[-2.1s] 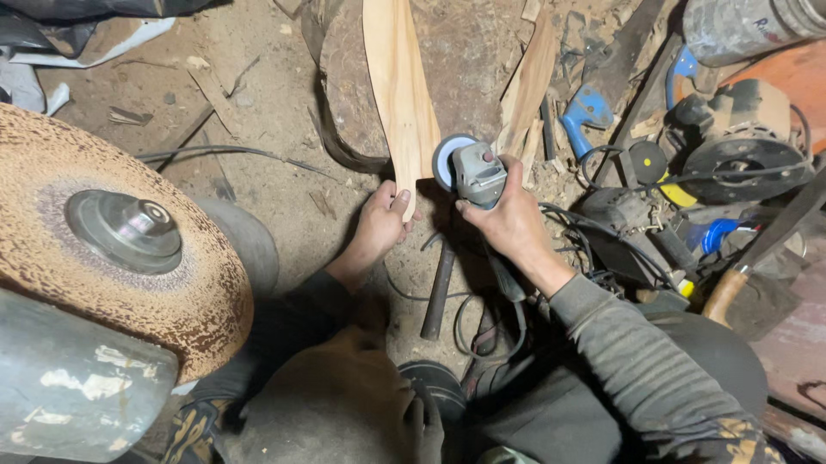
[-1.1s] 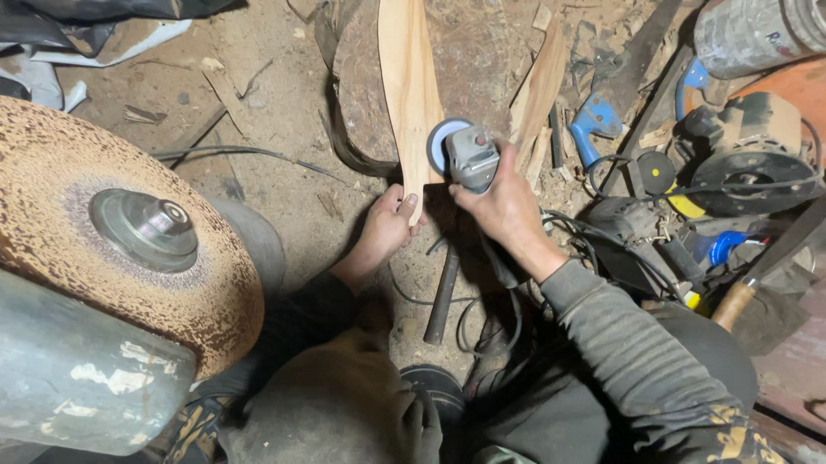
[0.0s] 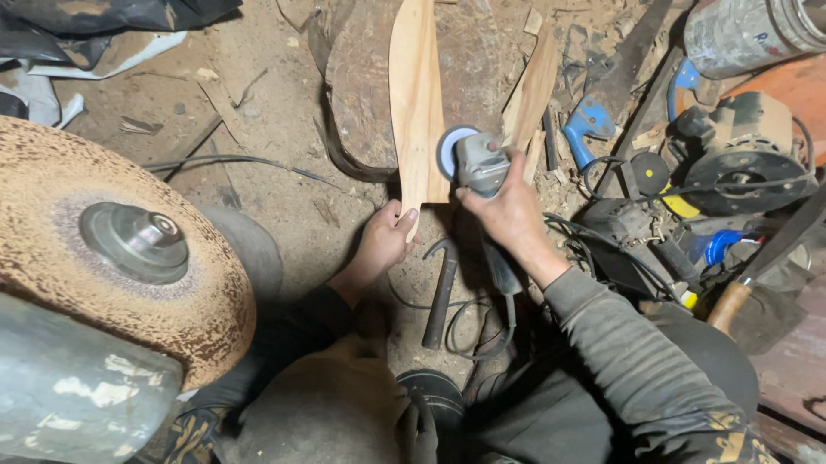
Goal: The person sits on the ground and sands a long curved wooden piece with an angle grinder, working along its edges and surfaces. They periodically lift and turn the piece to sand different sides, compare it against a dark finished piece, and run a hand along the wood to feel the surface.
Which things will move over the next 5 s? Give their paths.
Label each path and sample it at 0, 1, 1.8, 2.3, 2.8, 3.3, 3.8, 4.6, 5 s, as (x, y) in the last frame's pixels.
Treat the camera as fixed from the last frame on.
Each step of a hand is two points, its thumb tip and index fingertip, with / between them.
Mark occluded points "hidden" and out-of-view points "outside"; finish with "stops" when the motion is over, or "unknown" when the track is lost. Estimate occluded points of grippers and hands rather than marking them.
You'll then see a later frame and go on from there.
curved blade-shaped wooden piece: (416, 101) (416, 96) (425, 99) (423, 109) (419, 128) (411, 136) (408, 136) (403, 135) (402, 142)
corded angle grinder with blue disc: (484, 179) (470, 176) (462, 183) (473, 178) (477, 170) (462, 175) (435, 214) (451, 180) (538, 89)
left hand: (413, 211)/(415, 221) (411, 211)/(413, 219) (402, 205)/(404, 203) (394, 206)/(393, 205) (382, 219)/(386, 222) (365, 214)/(363, 232) (356, 206)/(351, 218) (351, 210)/(344, 220) (352, 209)/(342, 215)
right hand: (461, 194)/(506, 150) (454, 187)/(496, 138) (450, 196)/(493, 145) (452, 196)/(494, 146) (451, 193)/(495, 140) (446, 195)/(483, 139) (433, 235)/(453, 172) (446, 203)/(462, 136) (507, 103)/(558, 59)

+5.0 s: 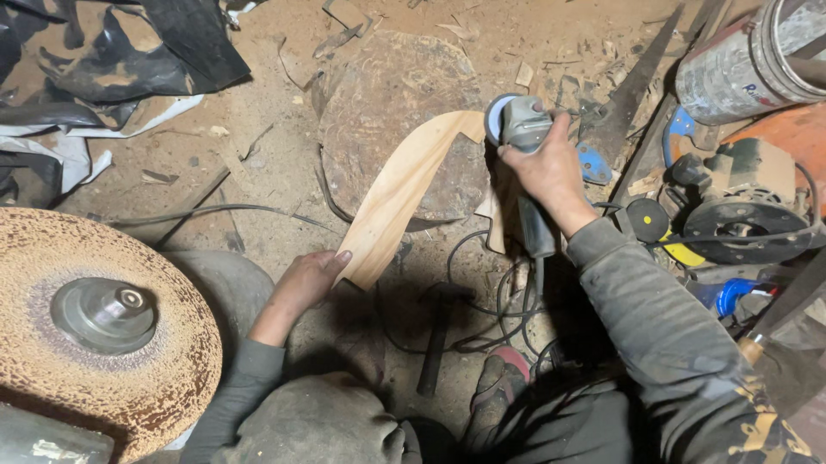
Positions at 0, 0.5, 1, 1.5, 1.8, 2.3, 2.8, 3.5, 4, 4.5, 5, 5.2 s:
curved blade-shaped wooden piece: (399, 188) (397, 182) (392, 177) (397, 151) (405, 154) (407, 188) (458, 153) (450, 158) (436, 195) (431, 170) (434, 174) (438, 166)
corded angle grinder with blue disc: (527, 140) (428, 238) (530, 129) (651, 211) (663, 225) (675, 226) (661, 223) (651, 221) (639, 231) (621, 223) (564, 222) (507, 228)
left hand: (348, 253)/(341, 257) (345, 254)/(338, 279) (348, 255)/(355, 272) (456, 201)/(455, 208) (355, 116)/(341, 84) (366, 249)/(368, 255) (446, 189)/(464, 201) (442, 203)/(457, 217) (397, 261)/(404, 262) (374, 267)/(375, 255) (351, 229)/(360, 223) (353, 222)/(356, 210)
right hand: (497, 153)/(545, 112) (427, 255)/(440, 193) (505, 142)/(557, 94) (614, 203)/(702, 168) (633, 216)/(718, 185) (639, 220)/(727, 190) (625, 217)/(712, 187) (616, 221)/(701, 183) (604, 227)/(684, 187) (590, 224)/(662, 182) (533, 238)/(591, 186) (487, 248)/(528, 195)

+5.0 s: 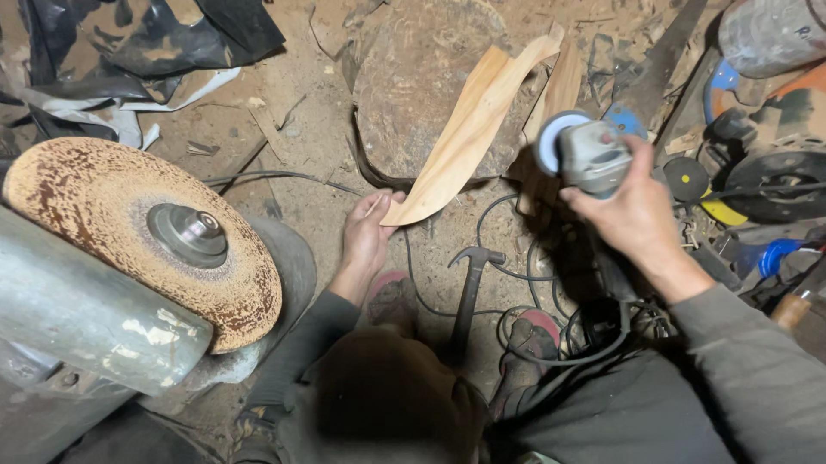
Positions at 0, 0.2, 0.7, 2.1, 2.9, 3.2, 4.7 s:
curved blade-shaped wooden piece: (465, 138) (468, 130) (477, 122) (465, 123) (461, 126) (458, 128) (452, 136)
corded angle grinder with blue disc: (599, 178) (540, 187) (473, 236) (486, 219) (491, 208) (460, 239) (511, 161)
left hand: (384, 194)/(392, 189) (385, 188)/(387, 177) (393, 192)/(394, 183) (378, 202)/(384, 194) (376, 199)/(381, 192) (376, 200)/(381, 193) (369, 201)/(374, 194)
right hand: (567, 195)/(627, 140) (518, 207)/(561, 153) (465, 255)/(493, 196) (472, 236)/(506, 183) (474, 228)/(511, 176) (452, 254)/(479, 198) (488, 182)/(533, 132)

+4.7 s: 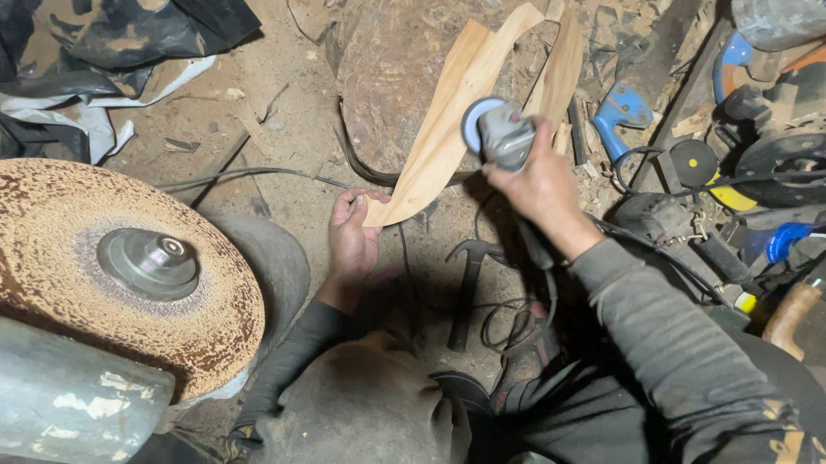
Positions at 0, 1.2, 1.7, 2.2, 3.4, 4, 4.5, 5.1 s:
curved blade-shaped wooden piece: (445, 125) (440, 125) (425, 144) (428, 145) (426, 143) stops
corded angle grinder with blue disc: (508, 151) (507, 143) (486, 163) (535, 66) (560, 62) (422, 218) (536, 50) (429, 228)
left hand: (360, 196)/(365, 189) (357, 197)/(361, 190) (336, 207)/(340, 203) (333, 207)/(339, 204) (328, 209)/(332, 205) (330, 208)/(335, 203) (334, 211)/(340, 207) (331, 205)/(337, 200)
right hand: (485, 174)/(532, 119) (478, 170)/(524, 113) (468, 185)/(504, 126) (509, 87)/(557, 30) (532, 78)/(585, 27) (429, 243)/(436, 175) (508, 72)/(560, 14) (431, 246)/(436, 180)

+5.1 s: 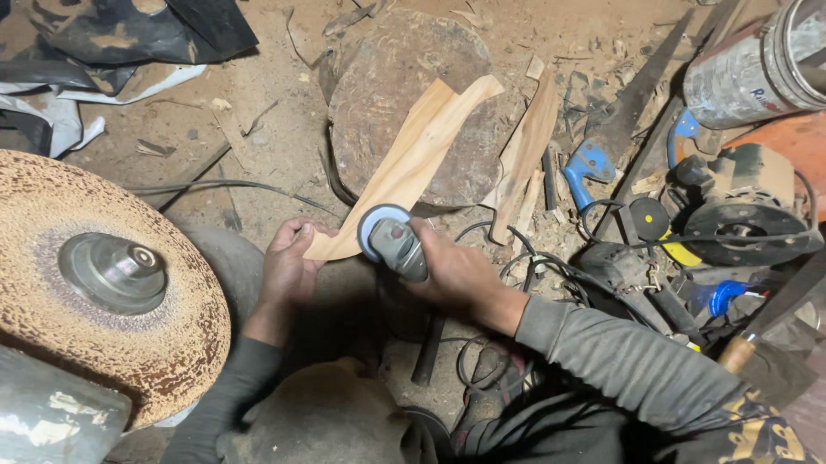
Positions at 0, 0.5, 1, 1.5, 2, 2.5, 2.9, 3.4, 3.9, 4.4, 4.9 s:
curved blade-shaped wooden piece: (405, 170) (406, 171) (412, 168) (421, 171) (411, 171) (414, 166) (404, 177) (419, 171) (469, 94) outside (401, 3)
corded angle grinder with blue disc: (405, 256) (507, 108) (428, 249) (418, 267) (499, 110) (412, 251) (463, 146) (618, 136) (646, 254) (640, 229) (667, 255)
left hand: (307, 225)/(314, 220) (307, 228)/(320, 224) (321, 230)/(330, 227) (331, 231)/(338, 226) (324, 231)/(333, 223) (322, 234)/(327, 228) (317, 244)/(323, 238) (388, 240)/(358, 224) (421, 111)/(452, 145) (512, 56)/(510, 22) outside
right hand: (405, 275)/(416, 210) (480, 125)/(527, 79) (423, 275)/(443, 207) (415, 289)/(435, 222) (472, 127)/(517, 79) (411, 281)/(425, 211) (449, 173)/(481, 114) (591, 133)/(659, 97) (626, 246)/(697, 218) (617, 226)/(690, 206) (648, 244)/(717, 233)

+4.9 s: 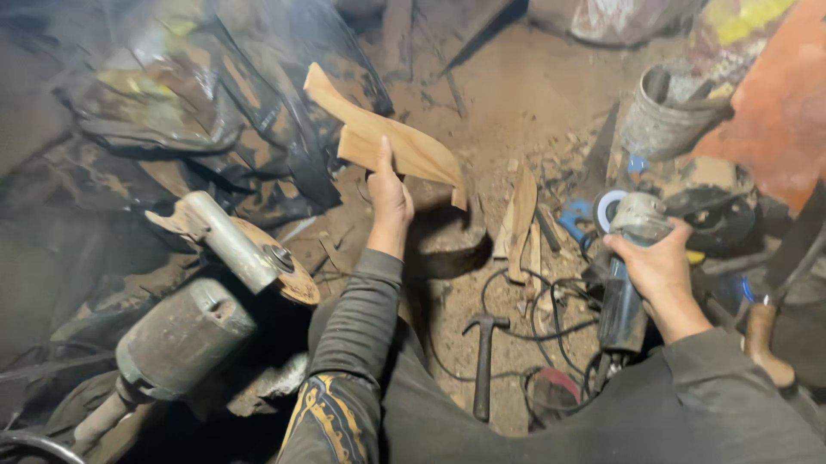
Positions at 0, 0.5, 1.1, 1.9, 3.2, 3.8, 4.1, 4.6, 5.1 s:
curved blade-shaped wooden piece: (394, 146) (427, 227) (432, 224) (447, 233) (453, 211) (441, 205) (443, 208) (441, 201) (440, 201)
corded angle grinder with blue disc: (632, 245) (609, 245) (572, 235) (526, 223) (486, 251) (491, 244) (496, 232) (475, 245) (469, 245)
left hand: (384, 140)/(392, 135) (414, 250)/(457, 233) (463, 266)/(423, 245) (474, 283)/(471, 286) (480, 288)/(465, 284) (458, 265)/(457, 256) stops
right hand: (608, 239)/(666, 219) (585, 241)/(642, 215) (548, 235)/(598, 206) (505, 228)/(540, 196) (479, 263)/(498, 222) (482, 259)/(503, 221) (480, 251)/(503, 214) (472, 257)/(489, 217) (468, 259)/(483, 220)

